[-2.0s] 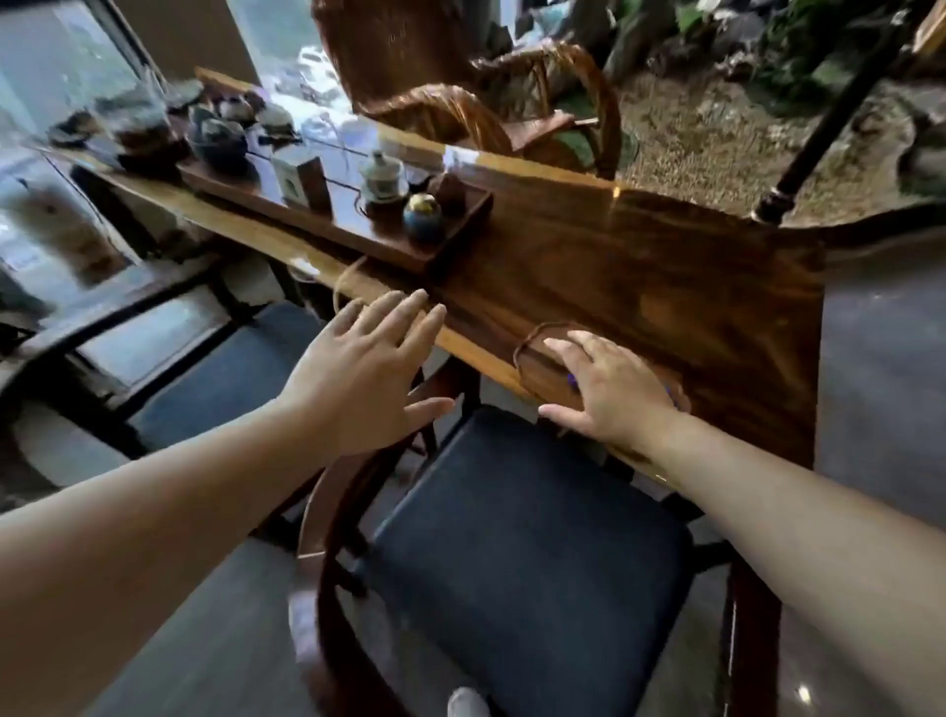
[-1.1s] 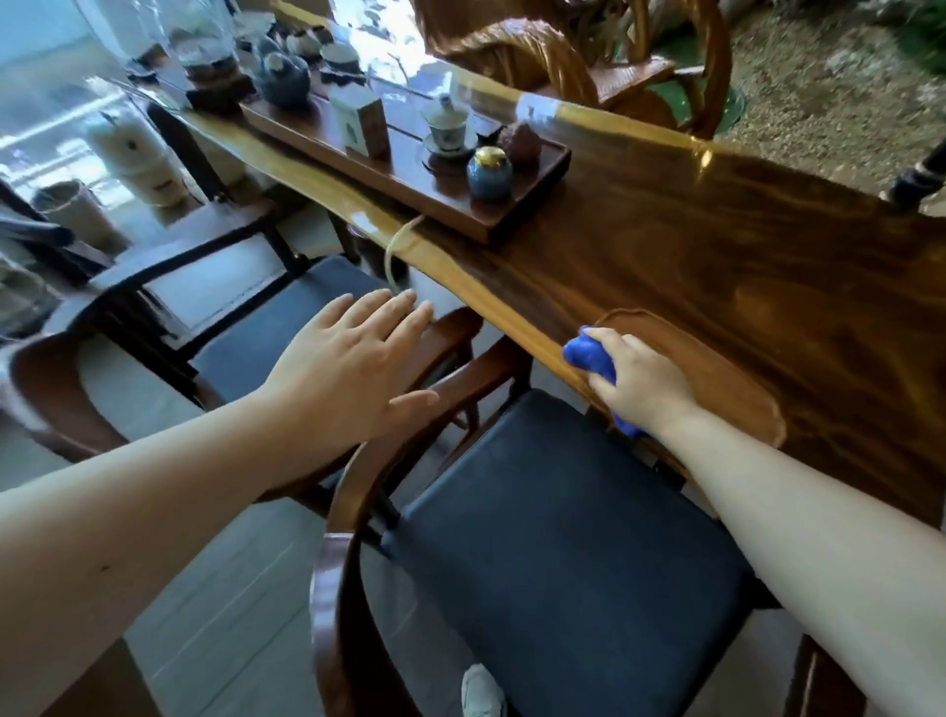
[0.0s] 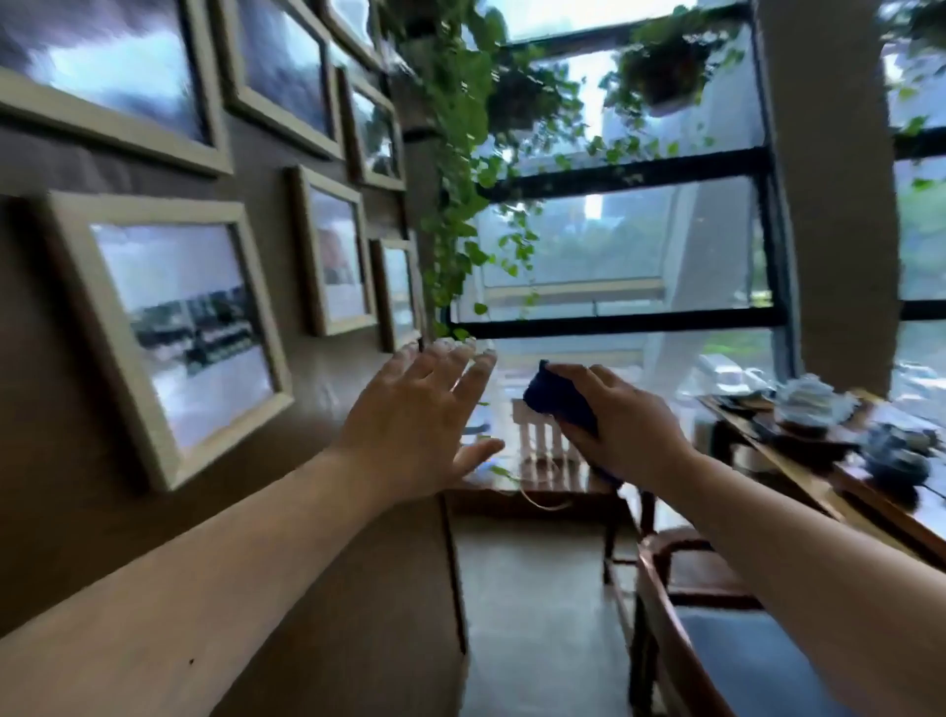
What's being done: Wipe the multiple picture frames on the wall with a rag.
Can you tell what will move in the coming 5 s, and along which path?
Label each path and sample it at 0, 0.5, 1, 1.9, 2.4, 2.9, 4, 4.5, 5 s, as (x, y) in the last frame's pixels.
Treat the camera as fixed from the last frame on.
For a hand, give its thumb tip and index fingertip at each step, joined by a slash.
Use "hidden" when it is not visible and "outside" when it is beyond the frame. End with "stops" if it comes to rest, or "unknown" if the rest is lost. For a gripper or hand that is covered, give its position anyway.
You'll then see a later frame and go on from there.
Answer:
blue cloth rag: (557, 399) (358, 332) (233, 262) (168, 333) (200, 404) (254, 391) outside outside (78, 50)
left hand: (498, 443)/(477, 357) (278, 336)/(228, 250) (171, 341)/(90, 189) (140, 351)/(89, 194) (140, 358)/(83, 196) (150, 356)/(89, 196) outside (9, 53)/outside (6, 47)/outside
right hand: (557, 419)/(548, 364) (346, 343)/(340, 297) (230, 275)/(228, 228) (181, 364)/(154, 320) (218, 433)/(187, 397) (262, 413)/(242, 382) outside (72, 11)/outside (87, 70)/outside

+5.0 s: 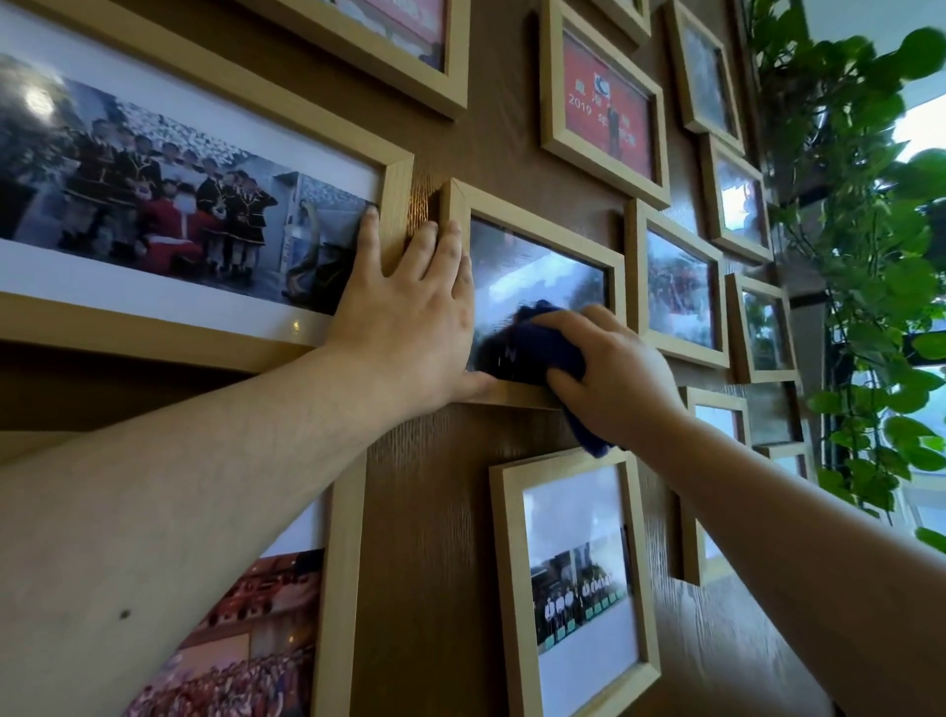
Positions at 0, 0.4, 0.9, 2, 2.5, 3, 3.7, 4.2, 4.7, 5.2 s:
blue cloth rag: (544, 350) (564, 368) (650, 361) (689, 276) (689, 289) (658, 303) (766, 407) (706, 434) (711, 461) (714, 479)
left hand: (508, 368)/(466, 230) (504, 372)/(465, 232) (570, 370)/(534, 246) (688, 345)/(657, 261) (683, 342)/(643, 263) (689, 342)/(647, 257) (731, 433)/(713, 368) (716, 474)/(708, 383) stops
right hand: (546, 363)/(534, 313) (573, 395)/(560, 349) (652, 373)/(644, 333) (693, 276)/(709, 238) (697, 295)/(703, 254) (669, 315)/(666, 270) (761, 409)/(767, 371) (704, 455)/(707, 412) (709, 481)/(708, 437) (711, 502)/(712, 453)

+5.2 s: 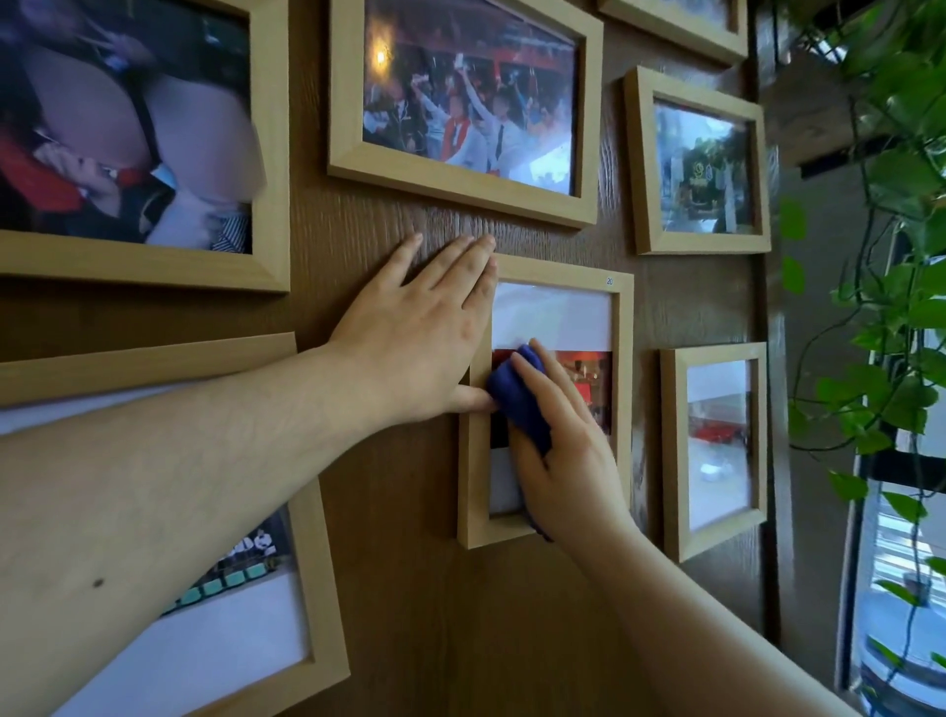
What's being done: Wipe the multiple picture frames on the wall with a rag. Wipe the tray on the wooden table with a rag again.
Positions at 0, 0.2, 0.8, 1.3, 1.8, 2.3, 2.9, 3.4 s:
blue cloth rag: (517, 396) (570, 393) (560, 384) (760, 439) hidden hidden hidden hidden
left hand: (508, 388)/(500, 242) (510, 392)/(499, 244) (507, 389)/(497, 244) (641, 459)/(634, 305) unknown
right hand: (514, 431)/(512, 356) (571, 417)/(574, 348) (554, 406)/(555, 336) (796, 483)/(742, 403) unknown

